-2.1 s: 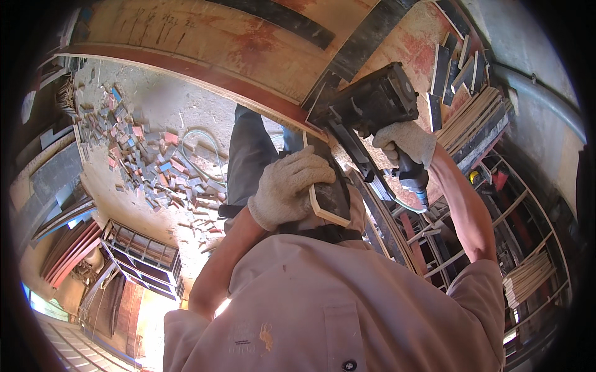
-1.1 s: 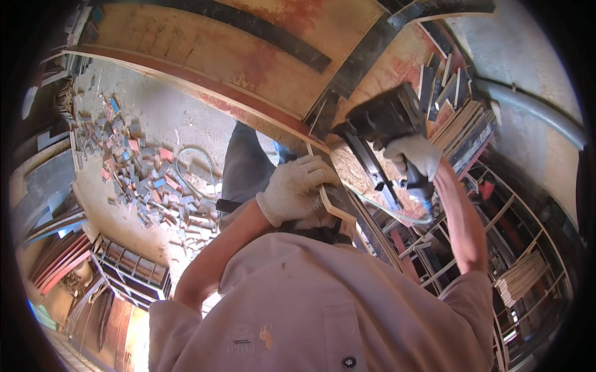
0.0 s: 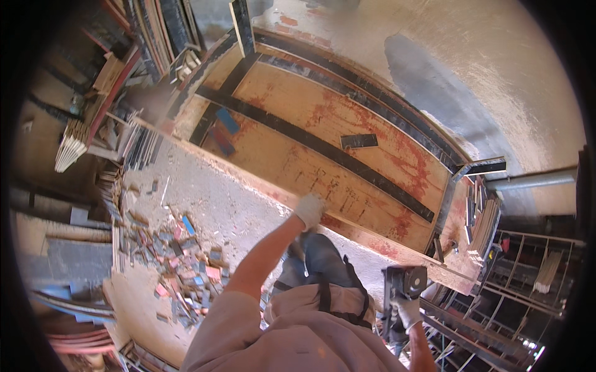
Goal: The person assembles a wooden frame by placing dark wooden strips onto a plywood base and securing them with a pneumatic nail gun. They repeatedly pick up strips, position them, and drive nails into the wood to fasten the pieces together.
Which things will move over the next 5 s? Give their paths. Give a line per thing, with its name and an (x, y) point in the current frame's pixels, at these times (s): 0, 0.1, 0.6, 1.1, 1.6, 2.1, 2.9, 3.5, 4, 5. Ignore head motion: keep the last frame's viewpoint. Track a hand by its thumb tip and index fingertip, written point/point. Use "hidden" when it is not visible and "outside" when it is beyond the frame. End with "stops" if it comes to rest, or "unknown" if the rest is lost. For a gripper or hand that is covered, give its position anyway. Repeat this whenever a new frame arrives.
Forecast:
black pneumatic nail gun: (402, 290) (398, 269) (302, 186) stops
short dark plywood block: (359, 140) (359, 140) (359, 140) (369, 147) (276, 106) (269, 96) (266, 96) (259, 66) stops
left hand: (322, 212)/(321, 211) (320, 215)/(320, 214) (213, 161)/(212, 151) (228, 89)/(224, 80) (254, 71)/(241, 65) (256, 70)/(247, 62) (256, 61)/(247, 61) (260, 73)/(253, 70) (259, 75)/(248, 59) (260, 74)/(250, 60)
right hand: (394, 299)/(397, 299) (391, 278)/(393, 276) (306, 202)/(316, 189) (356, 147)/(367, 158) (281, 118)/(288, 100) (262, 74)/(269, 62) (274, 109)/(277, 90) (266, 76)/(266, 66) (232, 50)/(232, 49) (290, 115)/(296, 111)

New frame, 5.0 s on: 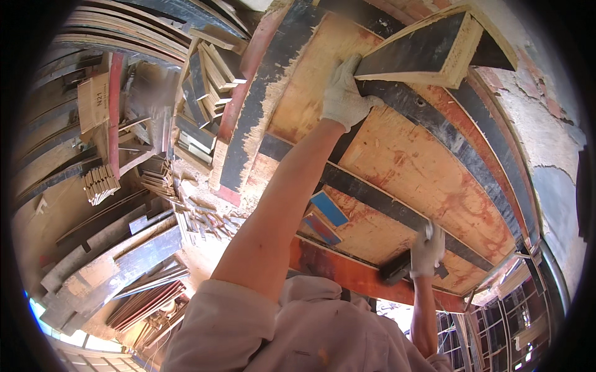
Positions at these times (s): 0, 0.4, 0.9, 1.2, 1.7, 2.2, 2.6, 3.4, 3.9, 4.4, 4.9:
black pneumatic nail gun: (400, 267) (406, 263) (404, 264) (402, 274) (422, 150) (410, 120) (408, 121) (452, 170) (462, 160) (461, 157) (447, 166)
short dark plywood block: (384, 92) (380, 85) (377, 85) (378, 86) (372, 84) (365, 80) (362, 80) (389, 96) stops
left hand: (379, 103)/(354, 59) (377, 102)/(349, 61) (371, 100)/(342, 74) (372, 100)/(344, 73) (375, 103)/(348, 74) (371, 92)/(357, 75) (368, 94)/(354, 76) (377, 105)/(354, 74) stops
right hand: (418, 224)/(426, 214) (405, 277)/(426, 265) (399, 274)/(423, 260) (397, 291)/(406, 274) (399, 167)/(397, 173) (395, 130)/(394, 139) (393, 134)/(389, 131) (438, 175)/(442, 187) (453, 162)/(450, 153) (454, 161)/(450, 152) (435, 173)/(433, 160)

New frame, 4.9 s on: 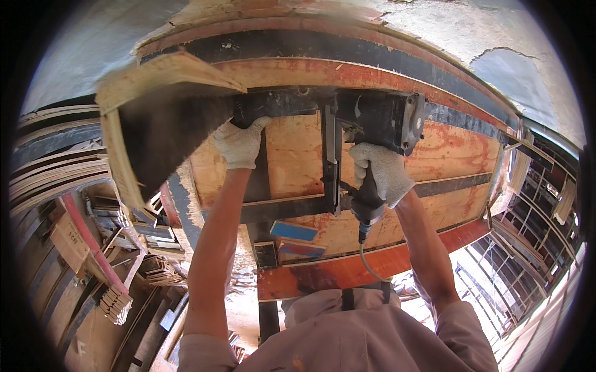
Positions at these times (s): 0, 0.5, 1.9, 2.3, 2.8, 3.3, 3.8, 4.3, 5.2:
black pneumatic nail gun: (370, 130) (371, 134) (364, 243) (359, 249) (355, 243) (359, 243) (365, 243) (359, 239) (285, 186)
blue plywood block: (294, 231) (294, 231) (294, 231) (295, 234) (274, 232) stops
red and blue plywood block: (301, 249) (301, 249) (301, 249) (301, 249) (306, 245) (246, 122) (242, 108) (244, 108) (247, 108)
left hand: (274, 119)/(237, 105) (268, 117)/(232, 102) (293, 228)/(296, 206) (283, 238)/(282, 229) (297, 245)/(303, 235) (262, 136)/(237, 137) (261, 119)/(235, 122) (251, 125)/(236, 93) (250, 125)/(238, 89)
right hand: (355, 149)/(348, 138) (362, 155)/(357, 152) (373, 255)/(376, 240) (367, 260)/(371, 249) (368, 254)/(371, 247) (367, 255)/(371, 248) (370, 262)/(372, 256) (354, 252)/(359, 220) (306, 191)/(296, 168)

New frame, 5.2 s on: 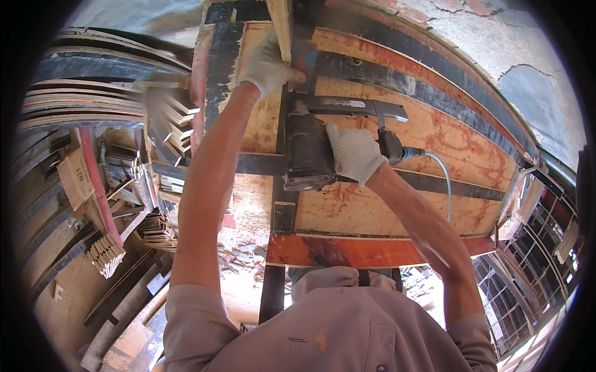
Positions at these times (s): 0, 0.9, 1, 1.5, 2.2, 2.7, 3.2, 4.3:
black pneumatic nail gun: (321, 146) (343, 139) (342, 133) (328, 124) (358, 148) (394, 241) (378, 223) (329, 208)
blue plywood block: (309, 179) (309, 179) (309, 179) (309, 179) (309, 179) (309, 175) (280, 227) (281, 225)
left hand: (303, 81)/(299, 48) (303, 66)/(295, 34) (316, 28)/outside outside (283, 6)/outside (300, 182)/(296, 158) (277, 223)/(273, 215) (281, 225)/(267, 213)
right hand: (340, 155)/(335, 131) (366, 147)/(360, 112) (364, 140)/(359, 104) (350, 127)/(350, 101) (365, 157)/(370, 121) (391, 255)/(403, 229) (409, 222)/(390, 217) (328, 228)/(336, 231)

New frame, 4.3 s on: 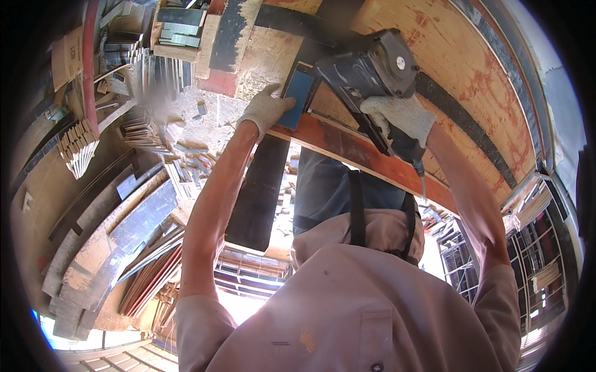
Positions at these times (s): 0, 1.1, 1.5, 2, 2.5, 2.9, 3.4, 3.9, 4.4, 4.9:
black pneumatic nail gun: (372, 80) (349, 72) (315, 109) (310, 114) (321, 135) (457, 250) (388, 276) (394, 284) (461, 274) (504, 230)
left hand: (294, 102)/(278, 91) (291, 97)/(274, 97) (208, 212)/(250, 188) (223, 199)/(255, 187) (204, 200)/(250, 190) (219, 166)/(229, 145) (381, 184)/(377, 173) (464, 223)/(477, 216) (471, 216)/(470, 211) (503, 267)/(500, 257)
right hand: (363, 105)/(372, 113) (368, 95)/(375, 101) (357, 120)/(363, 122) (355, 123)/(345, 119) (361, 123)/(369, 124) (442, 249)/(440, 233) (370, 267)/(366, 268) (379, 273)/(376, 273) (441, 263)/(439, 264) (488, 215)/(493, 217)

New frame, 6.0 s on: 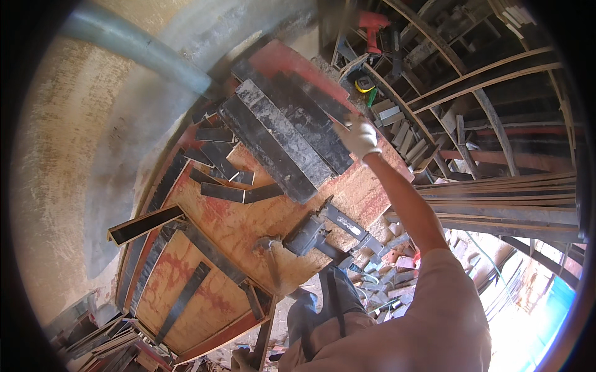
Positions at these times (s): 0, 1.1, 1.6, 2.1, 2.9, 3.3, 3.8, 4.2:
bunch of long dark strips: (319, 116) (294, 188) (211, 303) stops
short dark plywood strip: (220, 160) (220, 160) (220, 160) (212, 167) (218, 244) (216, 254) stops
short dark scuffed plywood strip: (197, 156) (197, 156) (197, 156) (197, 156) (197, 156) (198, 151) (223, 228) (208, 262)
left hand: (233, 352)/(239, 351) (248, 345)/(253, 340) (224, 358)/(226, 350) (225, 351)/(228, 350) (212, 332)/(215, 331) (215, 344)/(215, 342) (208, 330)/(211, 327) (210, 333)/(213, 329)
right hand: (337, 126)/(347, 115) (339, 266)/(340, 231) (226, 304)/(218, 284) (237, 175)/(243, 161) (231, 217)/(229, 202) (203, 154)/(202, 138) (232, 212)/(230, 200) (223, 263)/(213, 252)

